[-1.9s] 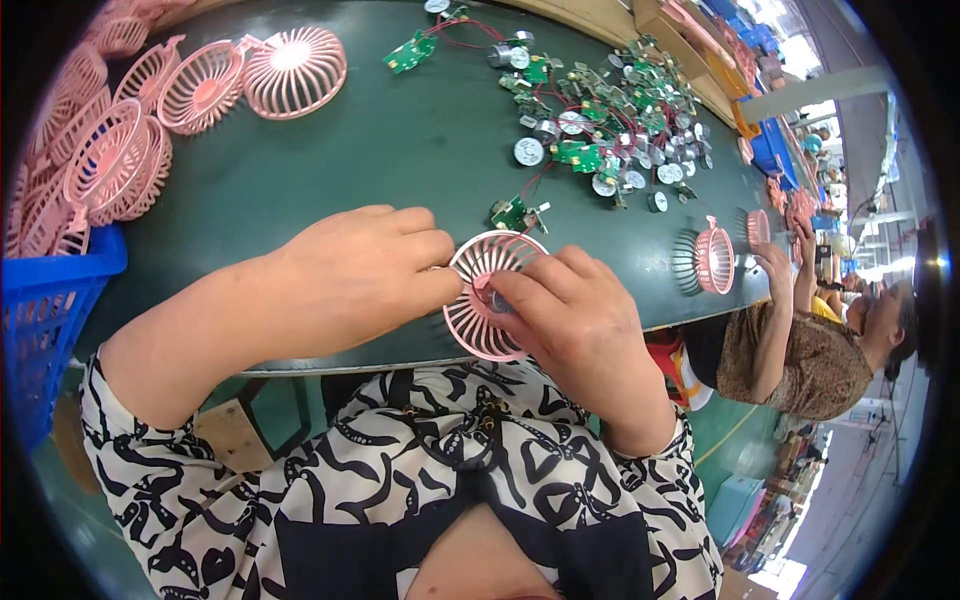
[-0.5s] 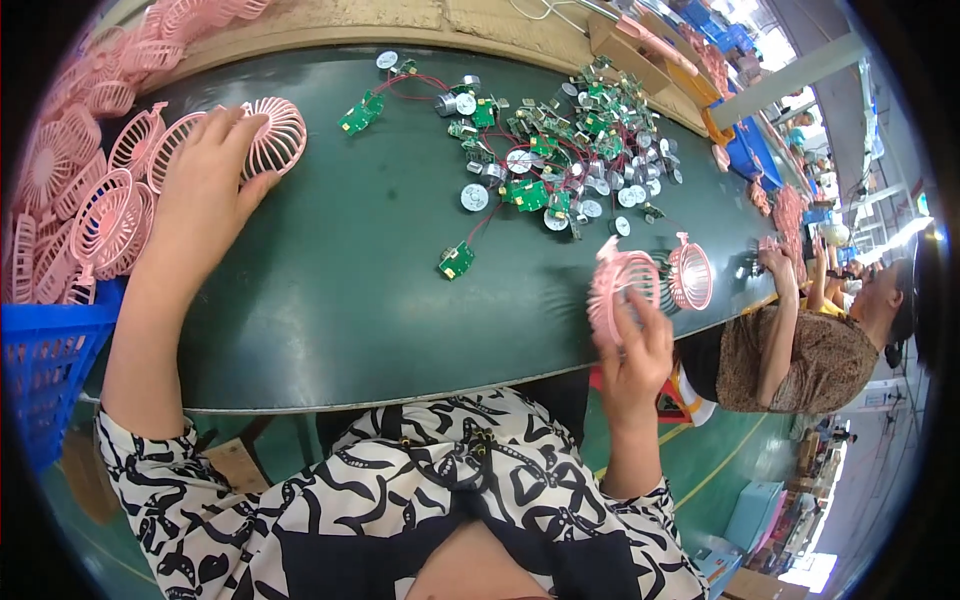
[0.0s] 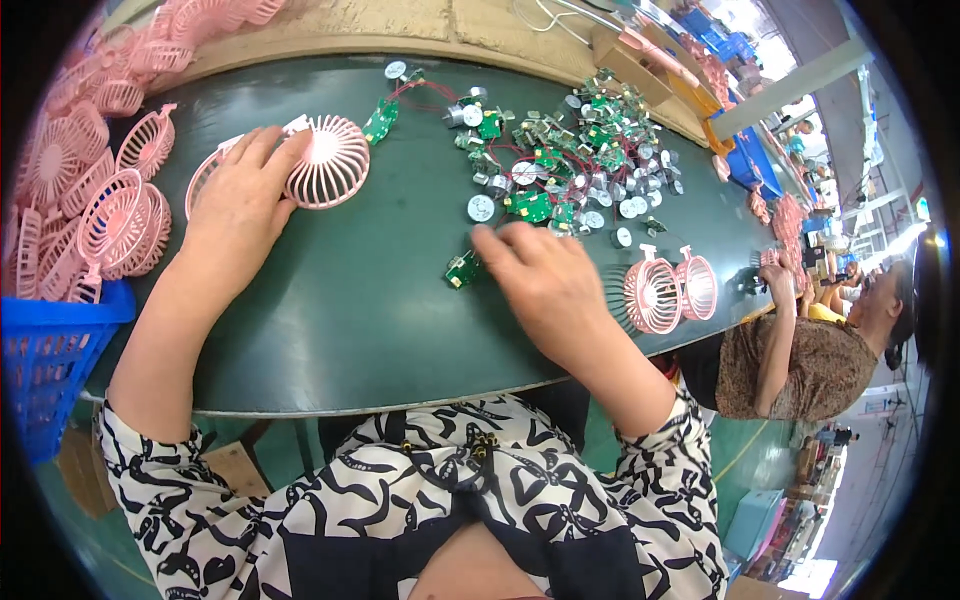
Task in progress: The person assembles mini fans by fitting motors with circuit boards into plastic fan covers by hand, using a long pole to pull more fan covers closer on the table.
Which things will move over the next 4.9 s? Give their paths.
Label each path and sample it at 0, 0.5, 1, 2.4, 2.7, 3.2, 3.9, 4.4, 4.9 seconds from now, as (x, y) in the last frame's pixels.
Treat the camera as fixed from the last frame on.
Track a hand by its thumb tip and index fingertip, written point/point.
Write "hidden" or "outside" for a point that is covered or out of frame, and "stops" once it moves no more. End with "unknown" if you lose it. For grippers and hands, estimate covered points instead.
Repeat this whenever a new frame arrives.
pink fan cover: (326, 160) (327, 174) (353, 191) (388, 320) (406, 324) (424, 315) (440, 314) (454, 328) (450, 322)
pink fan cover: (214, 177) (205, 194) stops
motor with wired circuit board: hidden (524, 178) (527, 227) (525, 302) (537, 302) (504, 306) (455, 312) (446, 329) (442, 320)
left hand: (278, 201)/(301, 138) (268, 208)/(284, 158) (301, 245)/(320, 166) (304, 308)/(336, 258) (312, 324)/(359, 292) (349, 343)/(378, 317) (381, 340)/(396, 319) (384, 362)/(407, 330) (300, 4)/outside
right hand: (507, 276)/(485, 243) (491, 188)/(502, 178) (477, 228)/(479, 228) (498, 329)/(514, 296) (506, 323)/(528, 293) (434, 362)/(428, 331) (461, 336)/(451, 297) (463, 388)/(441, 334) (458, 382)/(437, 331)

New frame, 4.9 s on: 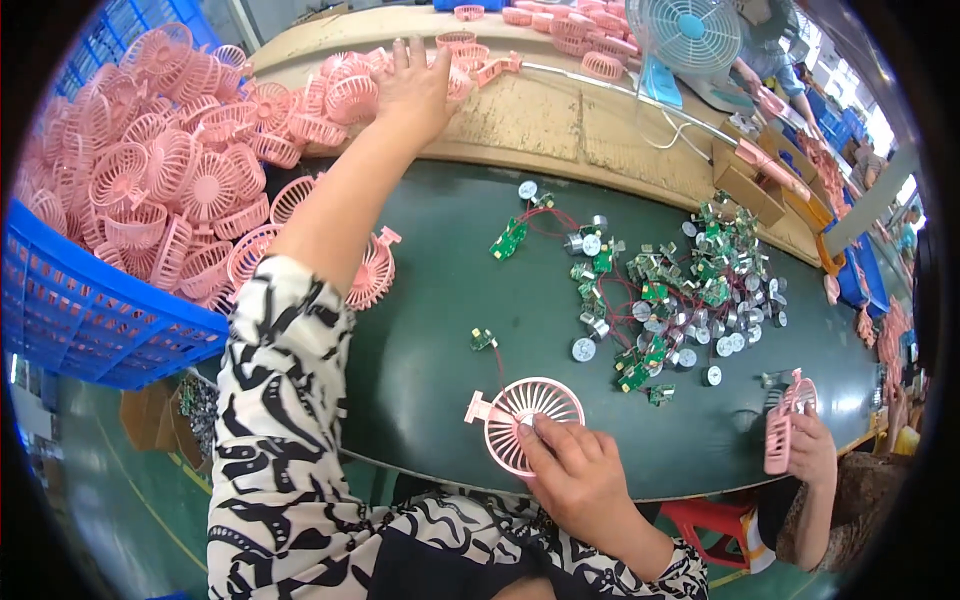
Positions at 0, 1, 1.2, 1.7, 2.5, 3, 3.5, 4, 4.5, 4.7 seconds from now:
pink fan cover: (534, 424) (547, 428) (595, 448) (768, 413) stops
pink fan cover: hidden (429, 212) (390, 191) (465, 305) (479, 396) (509, 421) (525, 473) (529, 485) (530, 486) (529, 477)
motor with wired circuit board: (528, 421) (539, 430) (592, 453) (672, 442) (767, 418) hidden hidden hidden hidden hidden
motor with wired circuit board: hidden hidden hidden hidden (649, 275) (687, 301) (576, 389) (595, 360) (577, 395) (588, 397)
left hand: (447, 108)/(442, 55) (402, 217)/(401, 175) (349, 178)/(353, 149) (439, 266)/(455, 248) (456, 364)/(483, 326) (451, 455)/(500, 407) (459, 460)/(498, 446) (460, 471)/(486, 459) stops
right hand: (530, 476)/(522, 429) (538, 473)/(531, 440) (572, 479)/(571, 468) (743, 437)/(760, 414) (638, 296)/(644, 295) (676, 298)/(682, 295) (593, 349)/(597, 334) (594, 389)/(602, 361) (570, 405)/(581, 386) (585, 413)/(590, 398)

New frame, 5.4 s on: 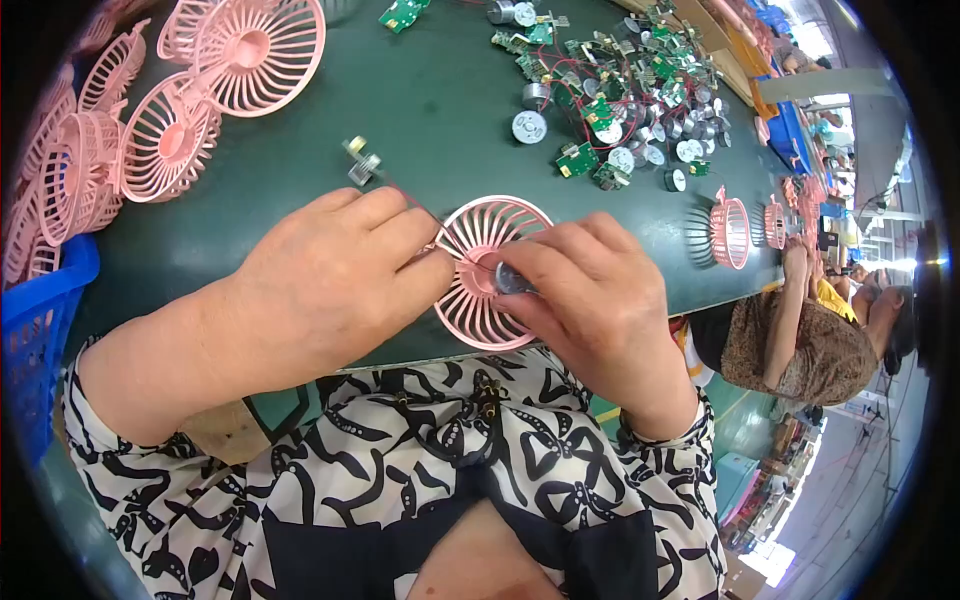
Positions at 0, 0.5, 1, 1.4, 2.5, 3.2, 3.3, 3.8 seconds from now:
pink fan cover: (492, 273) (480, 267) (494, 263) (675, 244) hidden hidden hidden (720, 241)
pink fan cover: (259, 52) (259, 52) (259, 52) (238, 47) (449, 207) (503, 281) (503, 282) (502, 375)
motor with wired circuit board: (511, 277) (486, 265) (475, 262) (685, 229) hidden hidden hidden hidden
motor with wired circuit board: (500, 10) (500, 10) (500, 10) (500, 10) outside (682, 168) (662, 201) (557, 237)
left hand: (393, 298)/(424, 265) (396, 288)/(419, 260) (388, 289)/(415, 260) (273, 115)/(293, 59) (440, 305)/(498, 254) (421, 298)/(456, 252) (412, 303)/(440, 265) (404, 368)/(441, 345)
right hand: (514, 298)/(515, 252) (495, 292)/(491, 252) (489, 337)/(470, 276) (641, 278)/(660, 251) outside (748, 141)/(715, 145) (734, 168)/(704, 180) (566, 220)/(577, 194)

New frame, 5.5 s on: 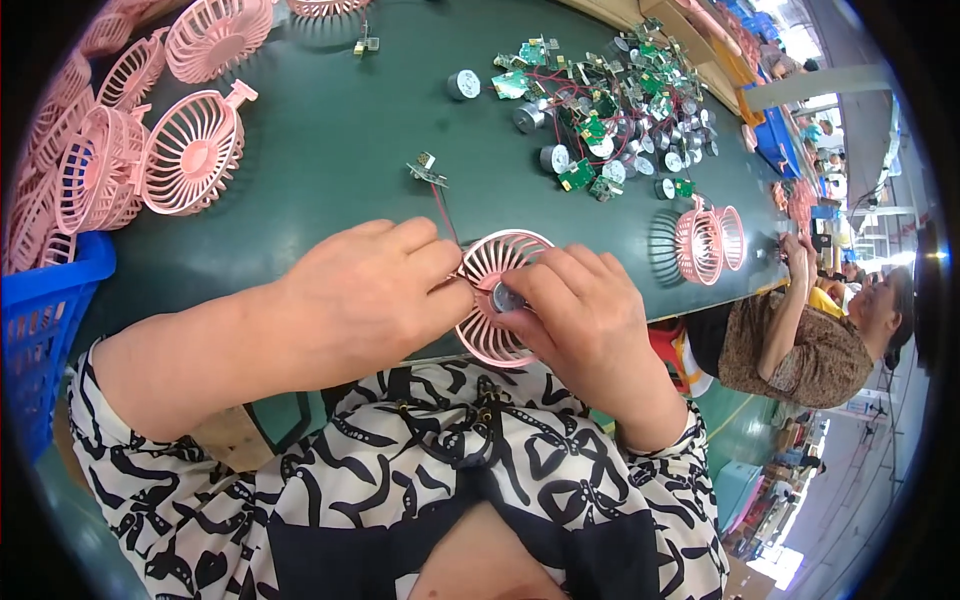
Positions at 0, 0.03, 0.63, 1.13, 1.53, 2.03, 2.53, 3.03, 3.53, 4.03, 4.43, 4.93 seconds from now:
pink fan cover: (192, 151) (192, 151) (192, 151) (192, 151) (192, 151) (192, 151) (192, 151) (192, 151) (192, 151) (192, 151) (235, 134) (298, 115)
pink fan cover: (507, 297) (506, 298) (502, 295) (617, 267) (674, 248) (673, 248) (672, 248) (672, 248) (672, 248) (672, 248) (672, 248) hidden
pink fan cover: (327, 4) (327, 4) (327, 4) outside (423, 194) (460, 225) (443, 279) (445, 280) (463, 256) (468, 257) (503, 264) (710, 246)
motor with wired circuit board: (507, 297) (506, 298) (490, 291) (617, 267) hidden hidden hidden hidden hidden hidden hidden hidden
motor with wired circuit board: outside outside outside outside outside outside (497, 182) (521, 195) (456, 260) (459, 255) (495, 262) hidden
left hand: (421, 318)/(443, 296) (421, 317)/(443, 294) (416, 297)/(447, 247) (291, 42)/(303, 2) (409, 266)/(423, 243) (417, 219)/(439, 195) (426, 294)/(425, 250) (354, 286)/(391, 252) (390, 278)/(407, 257) (385, 284)/(402, 261) (291, 131)/(306, 79) (331, 193)/(373, 149)
right hand: (504, 318)/(510, 286) (504, 319)/(509, 285) (503, 349)/(488, 306) (591, 308)/(607, 277) (635, 255)/(655, 216) (456, 8)/outside (495, 175)/(495, 161) (504, 211)/(526, 180) (475, 280)/(462, 246) (472, 337)/(461, 258) (495, 327)/(493, 285) (700, 266)/(714, 249)

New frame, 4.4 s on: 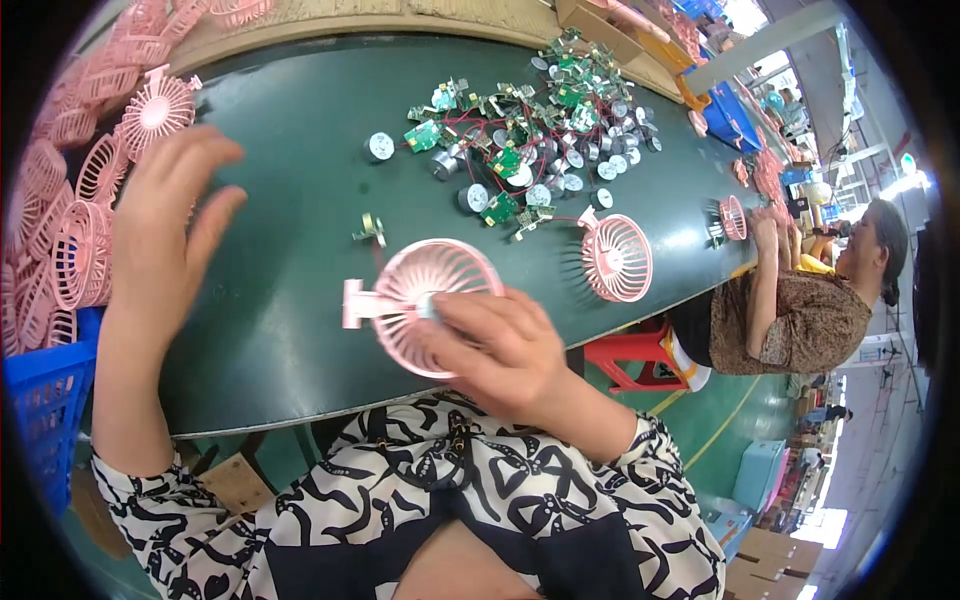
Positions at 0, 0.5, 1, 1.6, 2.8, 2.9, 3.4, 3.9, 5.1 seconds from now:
pink fan cover: (184, 205) (239, 204) (299, 226) (370, 251) (415, 342) (411, 335) (420, 325) (428, 331) (408, 335)
pink fan cover: (437, 306) (664, 240) (676, 236) (676, 236) (676, 236) (676, 236) (676, 236) (676, 236) hidden
motor with wired circuit board: hidden hidden (534, 187) (558, 189) (469, 271) (470, 275) (498, 268) (425, 333) (403, 326)
left hand: (234, 220)/(236, 174) (280, 266)/(304, 224) (309, 305)/(326, 267) (332, 327)/(341, 294) (338, 359)/(356, 337) (334, 354)/(351, 331) (344, 350)/(355, 332) (352, 358)/(363, 339) (167, 149)/(148, 91)
right hand: (448, 363)/(431, 327) (659, 262)/(670, 241) (543, 185)/(542, 175) (659, 142)/(657, 159) (479, 307)/(465, 276) (482, 310)/(473, 273) (497, 283)/(509, 260) (438, 349)/(420, 316) (428, 396)/(396, 343)

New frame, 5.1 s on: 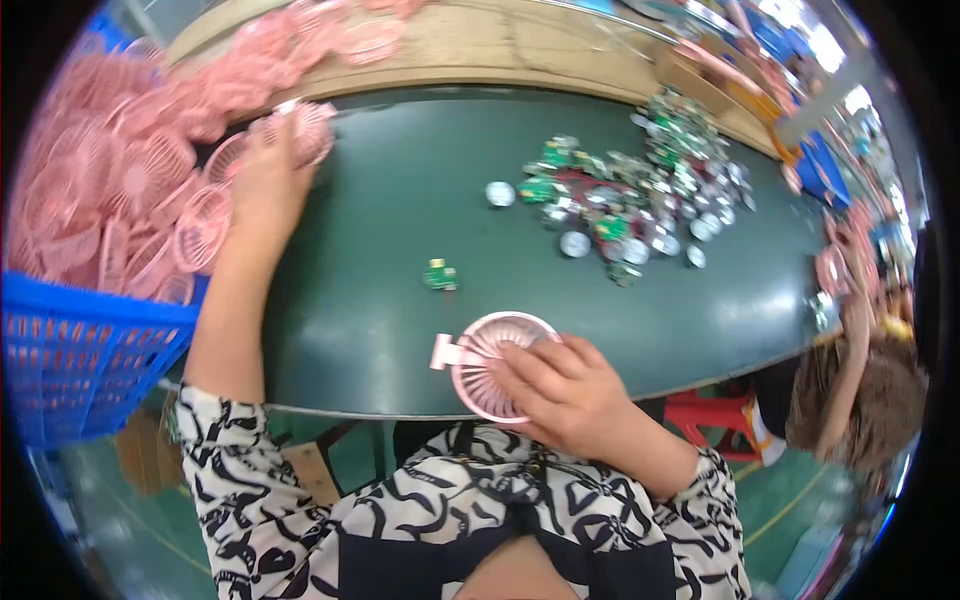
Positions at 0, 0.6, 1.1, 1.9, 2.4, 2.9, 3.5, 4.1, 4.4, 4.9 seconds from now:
pink fan cover: (506, 366) (749, 292) (764, 282) stops
pink fan cover: (295, 135) (487, 276) (486, 288) (489, 356) (477, 351) (476, 353) (506, 356) (704, 314) (741, 289) (741, 289)
pink fan cover: hidden (296, 141) (296, 141) (296, 141) (296, 141) (296, 141) (296, 141) (414, 157) (491, 288) (512, 289)
motor with wired circuit board: hidden hidden (676, 203) (582, 313) (599, 315) (501, 355) (513, 354) hidden hidden hidden
left hand: (305, 165)/(287, 112) (434, 322)/(450, 251) (425, 284)/(472, 245) (436, 335)/(453, 320) (431, 335)/(451, 316) (448, 332)/(462, 312) (438, 294)/(438, 266) (367, 214)/(375, 201) (432, 294)/(441, 287) (454, 345)/(479, 306)
right hand: (511, 423)/(494, 370) (713, 302)/(732, 270) (672, 198)/(675, 206) (572, 331)/(576, 294) (586, 328)/(603, 304) (506, 370)/(495, 339) (526, 410)/(501, 362) (671, 348)/(692, 321) (719, 308)/(735, 280) (630, 193)/(635, 183)

